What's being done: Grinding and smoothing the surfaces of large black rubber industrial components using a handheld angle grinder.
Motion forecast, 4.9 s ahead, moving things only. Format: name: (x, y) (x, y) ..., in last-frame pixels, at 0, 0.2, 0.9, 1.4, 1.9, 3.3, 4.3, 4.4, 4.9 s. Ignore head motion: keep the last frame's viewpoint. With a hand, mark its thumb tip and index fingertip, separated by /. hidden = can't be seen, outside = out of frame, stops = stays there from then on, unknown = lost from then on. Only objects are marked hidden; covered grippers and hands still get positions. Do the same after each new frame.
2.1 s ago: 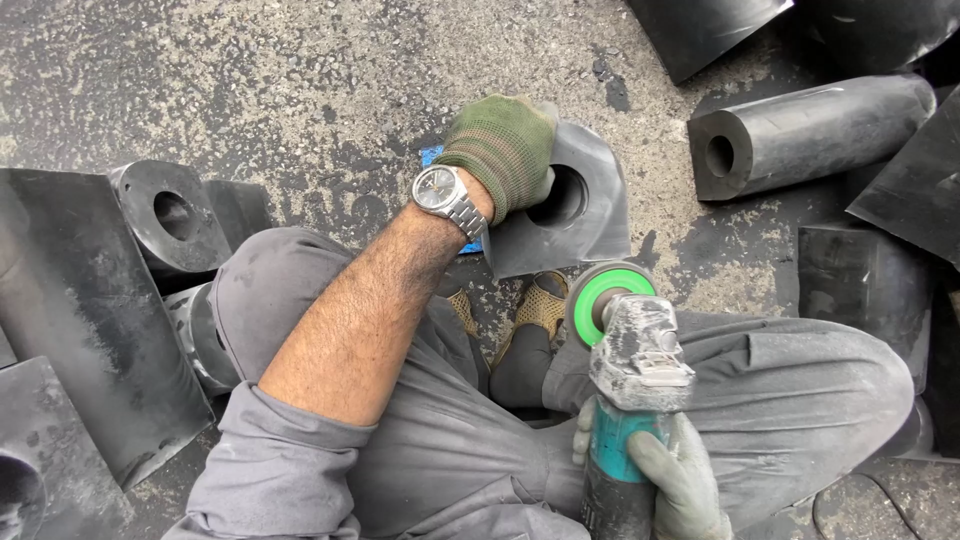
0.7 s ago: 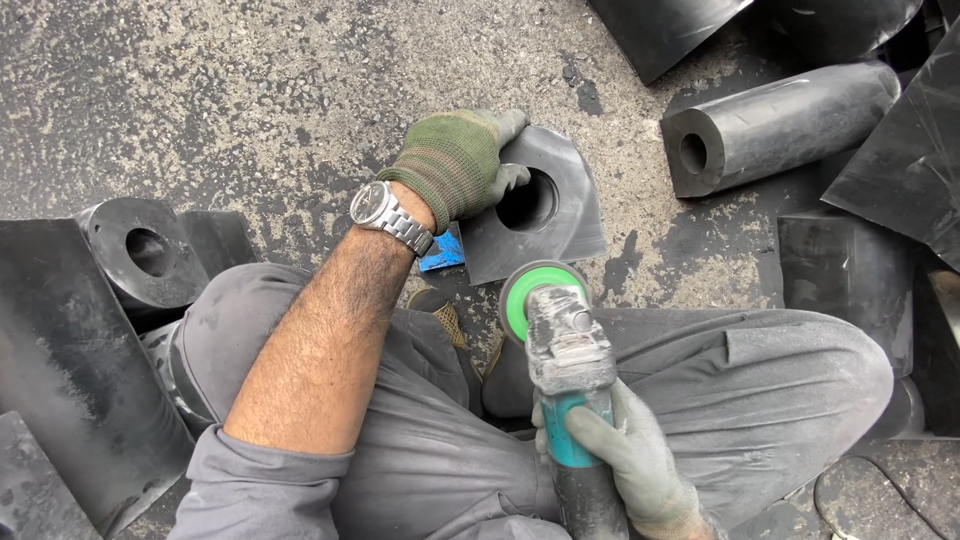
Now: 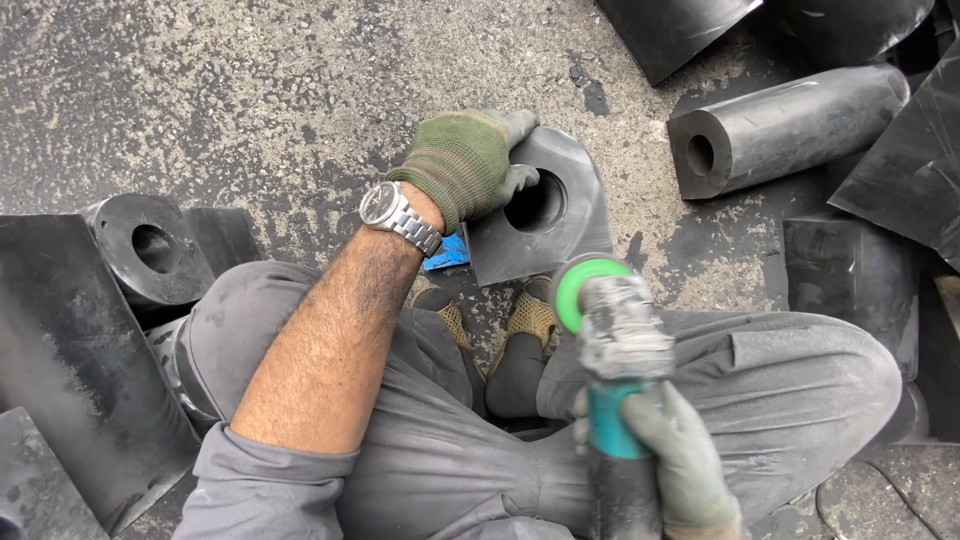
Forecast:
teal angle grinder with green disc: (622, 372) (609, 372) (568, 385) (656, 372) (548, 380) (587, 371) (550, 350) (586, 351) (572, 337)
left hand: (534, 178)/(522, 132) (535, 178)/(523, 136) (536, 180)/(523, 139) (527, 173)/(517, 137) (522, 163)/(526, 130) (507, 153)/(520, 131) stops
right hand: (631, 395)/(599, 371) (612, 398)/(585, 373) (570, 421)/(554, 392) (681, 400)/(632, 367) (551, 408)/(534, 382) (596, 394)/(575, 371) (551, 369)/(542, 352) (592, 364)/(574, 349) (580, 347)/(559, 332)

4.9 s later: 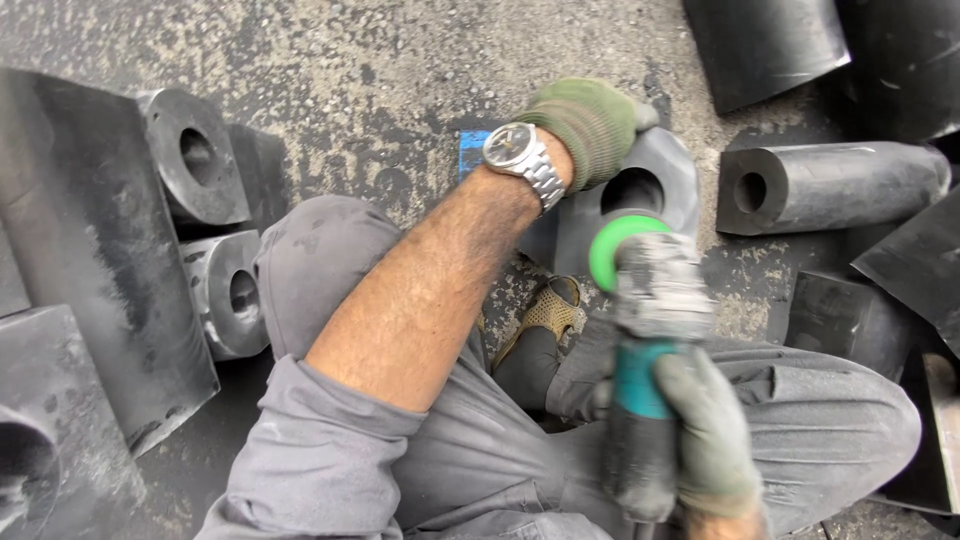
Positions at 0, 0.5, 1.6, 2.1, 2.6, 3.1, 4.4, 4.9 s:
teal angle grinder with green disc: (653, 345) (646, 349) (649, 370) (641, 372) (640, 380) (652, 384) (595, 409) (586, 413)
black D-shaped rubber block with bore: (629, 198) (625, 200) (622, 202) (618, 198) (617, 199) (619, 198) (589, 230) (589, 231)
left hand: (618, 139)/(641, 126) (605, 149)/(641, 127) (634, 123)/(627, 127) (614, 123)/(633, 114) (605, 129)/(636, 118) (610, 136)/(640, 112) (599, 202)/(665, 189) (611, 189)/(659, 181)
right hand: (668, 358)/(632, 336) (658, 367)/(626, 347) (664, 393)/(623, 364) (654, 399)/(614, 370) (651, 406)/(610, 379) (667, 414)/(619, 379) (604, 445)/(576, 412) (596, 455)/(574, 409)

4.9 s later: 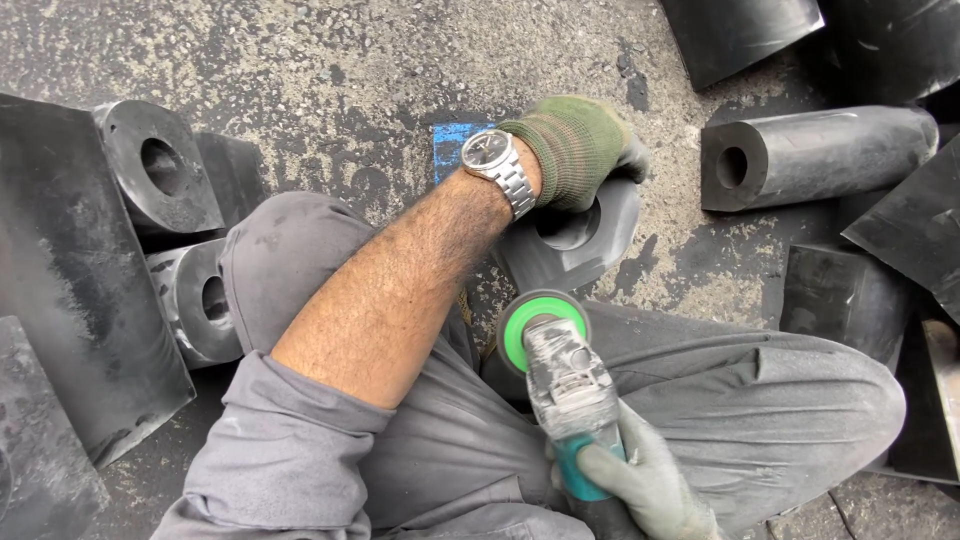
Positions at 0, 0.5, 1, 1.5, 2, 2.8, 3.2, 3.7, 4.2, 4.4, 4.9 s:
teal angle grinder with green disc: (576, 411) (580, 411) (576, 407) (565, 389) (572, 381) (667, 344) (632, 352) (628, 354) (657, 391) (687, 397) (643, 398)
left hand: (586, 187)/(634, 175) (558, 194)/(582, 139) (549, 192)/(562, 135) (543, 158)/(561, 133) (545, 154)/(561, 135) (542, 188)/(568, 140) (539, 184)/(569, 134) (540, 183)/(573, 133) (559, 193)/(541, 165) (571, 184)/(584, 159) (564, 211)/(610, 187)
right hand: (586, 452)/(566, 408) (592, 451)/(568, 405) (587, 445)/(565, 400) (573, 419)/(552, 393) (582, 413)/(555, 391) (687, 352)/(641, 342) (648, 375)/(606, 350) (642, 373)/(605, 345) (680, 419)/(624, 386) (716, 432)/(653, 394) (659, 432)/(608, 411)

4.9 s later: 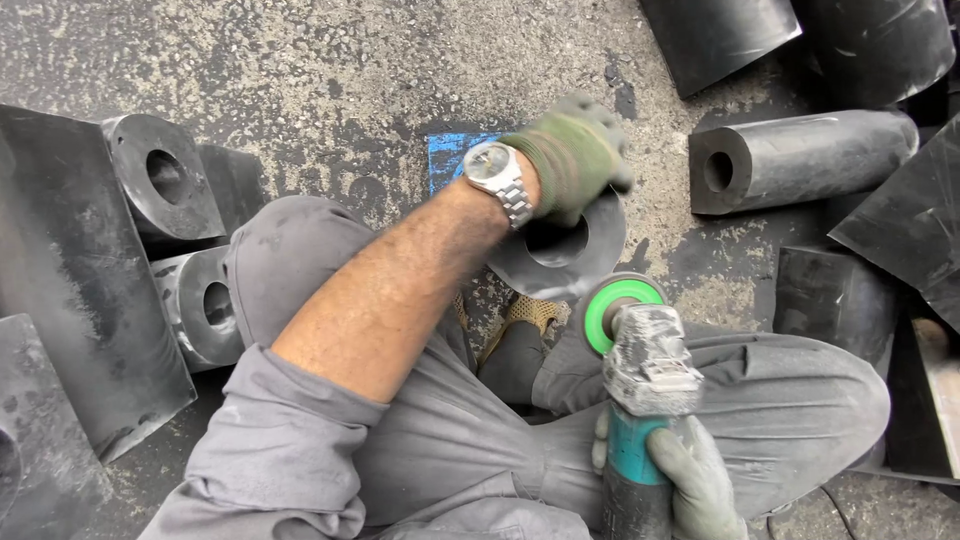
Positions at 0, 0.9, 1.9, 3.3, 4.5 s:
teal angle grinder with green disc: (646, 399) (617, 380) (673, 389) (643, 388) (632, 372)
black D-shaped rubber block with bore: (557, 240) (577, 231) stops
left hand: (570, 214)/(615, 192) (569, 140)/(579, 136) (563, 189)/(558, 153) (573, 172)/(572, 142) (572, 144)/(569, 141)
right hand: (663, 432)/(612, 412) (626, 404)/(601, 380) (677, 411)/(645, 378) (644, 404)/(615, 390) (631, 380)/(607, 367)

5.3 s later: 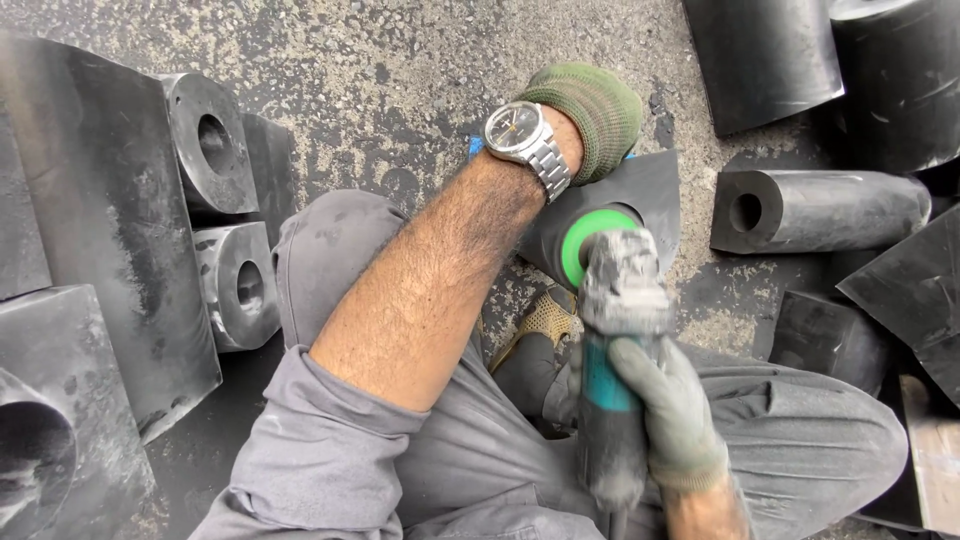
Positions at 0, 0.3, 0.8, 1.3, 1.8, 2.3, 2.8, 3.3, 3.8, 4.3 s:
teal angle grinder with green disc: (617, 342) (615, 390) (676, 368) (674, 335) (680, 313) (681, 308) (681, 301) (633, 395) (626, 391) (616, 391)
left hand: (611, 133)/(604, 126) (605, 137)/(606, 124) (589, 160)/(588, 138) (590, 148)/(588, 136) (589, 145)/(589, 141) (584, 148)/(592, 142) (588, 149)/(594, 141) (582, 191)/(588, 155) (584, 194)/(591, 157) (588, 196)/(600, 157)
right hand: (622, 344)/(590, 330) (611, 416)/(585, 399) (687, 370)/(646, 359) (685, 337)/(646, 320) (688, 314)/(647, 309) (690, 307)/(650, 296) (693, 304)/(651, 294) (636, 422)/(594, 397) (626, 415)/(595, 386) (619, 419)/(588, 389)

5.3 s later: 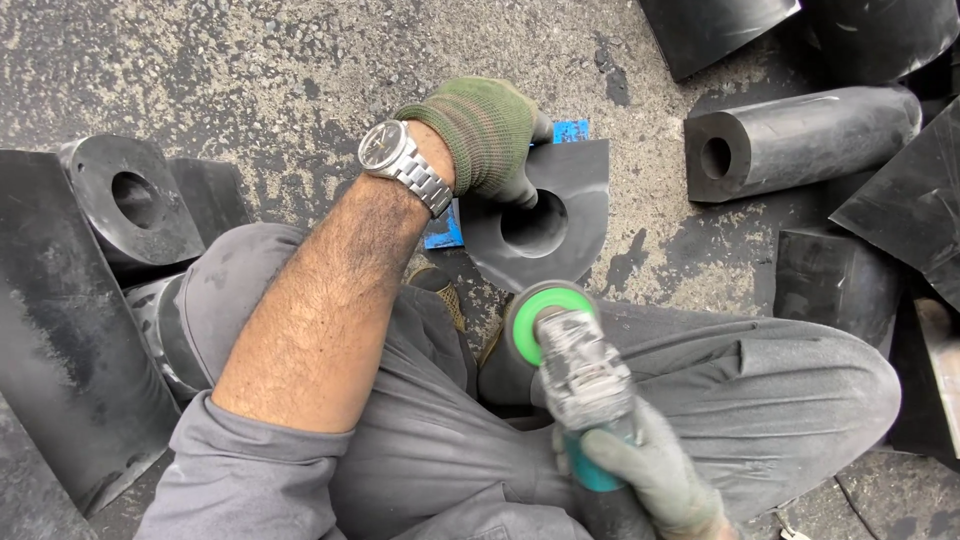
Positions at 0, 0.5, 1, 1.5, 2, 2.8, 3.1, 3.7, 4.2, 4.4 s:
teal angle grinder with green disc: (588, 405) (622, 391) (656, 299) (627, 317) (644, 390) (555, 276) (680, 285) (613, 378) (597, 386) (555, 388)
left hand: (525, 207)/(536, 138) (519, 205)/(527, 148) (502, 222)/(475, 164) (492, 187)/(484, 153) (500, 198)/(506, 159) (471, 37)/(466, 27) (490, 107)/(475, 106) (543, 193)/(545, 150) (548, 198)/(527, 148) (547, 202)/(512, 146)
right hand: (588, 438)/(565, 399) (623, 424)/(592, 396) (661, 298)/(628, 284) (628, 325)/(598, 308) (648, 411)/(611, 395) (544, 273)/(535, 269) (705, 275)/(656, 251) (619, 391)/(585, 387) (598, 408)/(572, 389) (550, 412)/(536, 393)

